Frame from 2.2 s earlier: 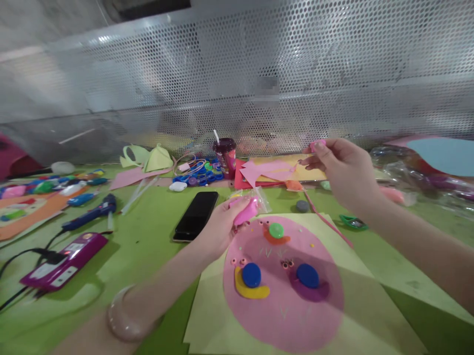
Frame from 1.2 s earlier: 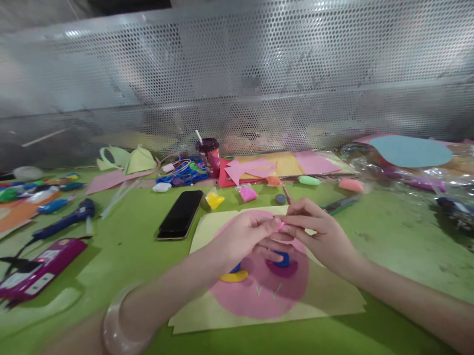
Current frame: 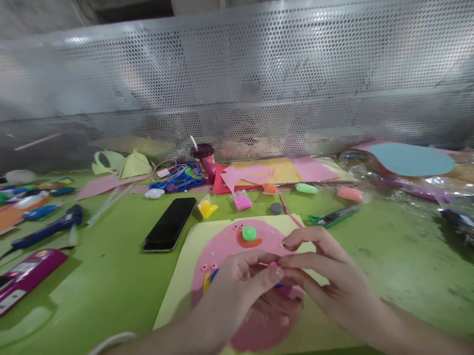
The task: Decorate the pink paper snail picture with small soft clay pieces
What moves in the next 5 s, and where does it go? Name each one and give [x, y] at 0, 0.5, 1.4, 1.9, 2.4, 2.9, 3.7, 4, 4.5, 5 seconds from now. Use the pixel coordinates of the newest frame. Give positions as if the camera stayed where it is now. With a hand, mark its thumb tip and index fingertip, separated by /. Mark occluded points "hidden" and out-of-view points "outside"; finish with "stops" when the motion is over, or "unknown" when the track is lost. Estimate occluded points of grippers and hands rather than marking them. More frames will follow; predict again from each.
lump of pink clay: [275, 266] [280, 266] [279, 271] [278, 272] [279, 272] [279, 272] [283, 275] [283, 278] stops
left hand: [285, 262]/[293, 265] [280, 259]/[292, 275] [284, 265]/[290, 282] [286, 269]/[292, 289] [285, 269]/[290, 287] [286, 270]/[293, 287] [287, 270]/[289, 290] [288, 269]/[295, 295] stops
right hand: [293, 263]/[281, 269] [292, 259]/[278, 259] [288, 268]/[284, 273] [290, 272]/[279, 276] [291, 273]/[279, 278] [289, 273]/[279, 273] [291, 277]/[279, 271] [299, 278]/[281, 280] [293, 274]/[282, 279] [295, 276]/[280, 278]

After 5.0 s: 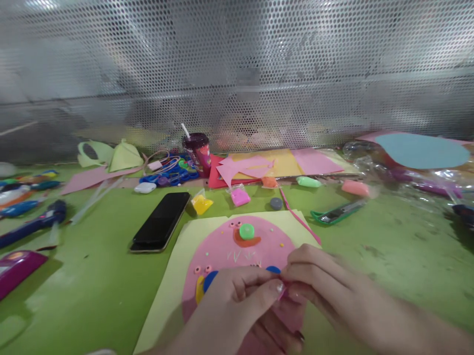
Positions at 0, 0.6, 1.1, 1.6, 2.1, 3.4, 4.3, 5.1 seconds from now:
lump of pink clay: [284, 289] [294, 298] [289, 292] [284, 287] [279, 282] [287, 286] [283, 283] [283, 285]
tiny pink clay piece: hidden [306, 251] [300, 232] [297, 240] stops
left hand: [289, 279]/[297, 301] [295, 293]/[301, 305] unknown
right hand: [300, 286]/[282, 286] [309, 245]/[309, 248] [304, 231]/[303, 239] [299, 238]/[299, 246] [303, 235]/[293, 235] [297, 280]/[287, 284] [294, 284]/[282, 283] [297, 279]/[283, 289]

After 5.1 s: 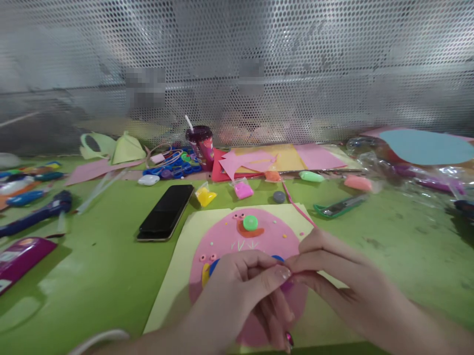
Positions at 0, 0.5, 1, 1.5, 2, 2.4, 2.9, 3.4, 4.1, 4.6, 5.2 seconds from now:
left hand: [290, 265]/[293, 283] [285, 262]/[292, 277] [286, 264]/[289, 278] [290, 267]/[292, 282] [292, 269]/[294, 286] [289, 268]/[293, 284] [292, 276]/[297, 302] [291, 276]/[302, 296] [294, 276]/[299, 299] stops
right hand: [302, 266]/[288, 274] [301, 265]/[285, 265] [304, 217]/[310, 224] [304, 218]/[305, 226] [303, 218]/[292, 222] [308, 232]/[296, 226] [304, 266]/[288, 271] [306, 271]/[290, 273] [303, 269]/[288, 271] [304, 269]/[293, 274] [305, 265]/[295, 277]

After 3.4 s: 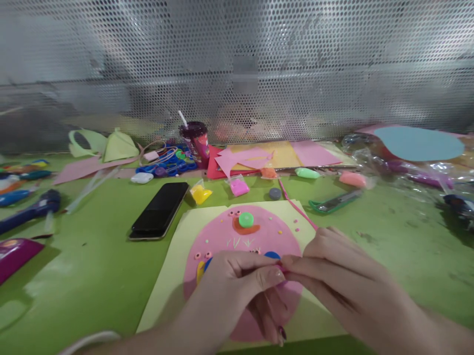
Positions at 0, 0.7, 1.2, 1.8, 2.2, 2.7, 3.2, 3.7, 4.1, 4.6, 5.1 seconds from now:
tiny pink clay piece: hidden hidden hidden hidden hidden hidden hidden [304, 214] [304, 222] [308, 225] [308, 225]
left hand: [286, 271]/[297, 291] [289, 272]/[294, 294] [289, 272]/[292, 298] [288, 271]/[292, 297] [288, 271]/[291, 300] [288, 270]/[292, 300] [287, 270]/[296, 285] [287, 264]/[292, 287] [286, 267]/[286, 298] [287, 266]/[289, 296] [286, 263]/[288, 291]
right hand: [301, 266]/[285, 269] [297, 265]/[282, 266] [299, 265]/[288, 269] [300, 261]/[289, 272] [294, 266]/[293, 274] [296, 268]/[295, 275] [294, 258]/[289, 262] [310, 208]/[307, 216] [305, 219]/[306, 227] [309, 222]/[299, 227] [298, 263]/[285, 252]

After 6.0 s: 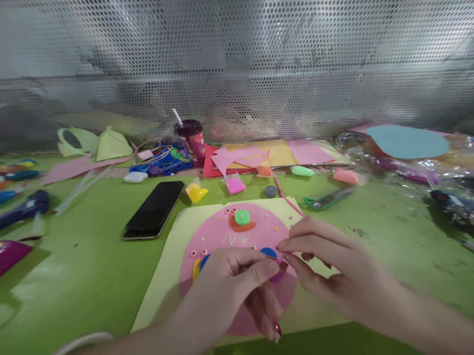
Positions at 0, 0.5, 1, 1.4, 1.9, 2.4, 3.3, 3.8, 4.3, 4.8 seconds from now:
lump of pink clay: [281, 261] [280, 263] [280, 263] [277, 262] [281, 266] [285, 276] [287, 288] [291, 301] [287, 283] [281, 275]
left hand: [280, 260]/[284, 287] [279, 259]/[282, 286] [280, 262]/[281, 290] [281, 263]/[286, 288] [284, 265]/[288, 288] [284, 274]/[294, 288] [290, 287]/[298, 298] [296, 296]/[306, 305] [289, 279]/[296, 289] [282, 271]/[285, 298]
right hand: [294, 253]/[279, 256] [293, 259]/[281, 267] [288, 262]/[283, 267] [292, 257]/[277, 264] [297, 279]/[280, 267] [290, 272]/[282, 274] [304, 225]/[309, 234] [306, 223]/[312, 239] [307, 212]/[298, 211] [289, 275]/[270, 275]

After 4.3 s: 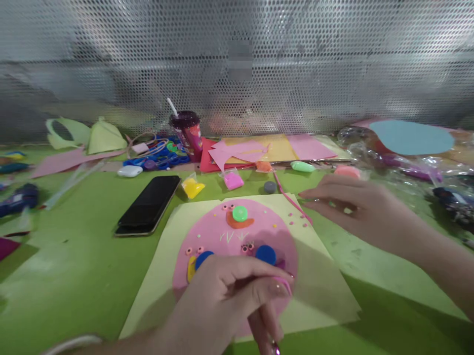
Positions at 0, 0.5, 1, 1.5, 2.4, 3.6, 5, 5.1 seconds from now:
lump of pink clay: [285, 284] [279, 276] [278, 272] [282, 270] [283, 271] [281, 273] stops
left hand: [288, 281]/[294, 291] [280, 272]/[283, 301] [280, 274]/[278, 297] [284, 271]/[284, 290] [286, 275]/[293, 291] [286, 278]/[291, 295] [286, 282]/[280, 306] [286, 279]/[280, 304]
right hand: [308, 210]/[297, 208] [288, 278]/[268, 277] [289, 270]/[280, 276] [285, 280]/[270, 268] [295, 270]/[285, 269] [290, 274]/[289, 275] [291, 278]/[282, 284] [290, 276]/[286, 285]

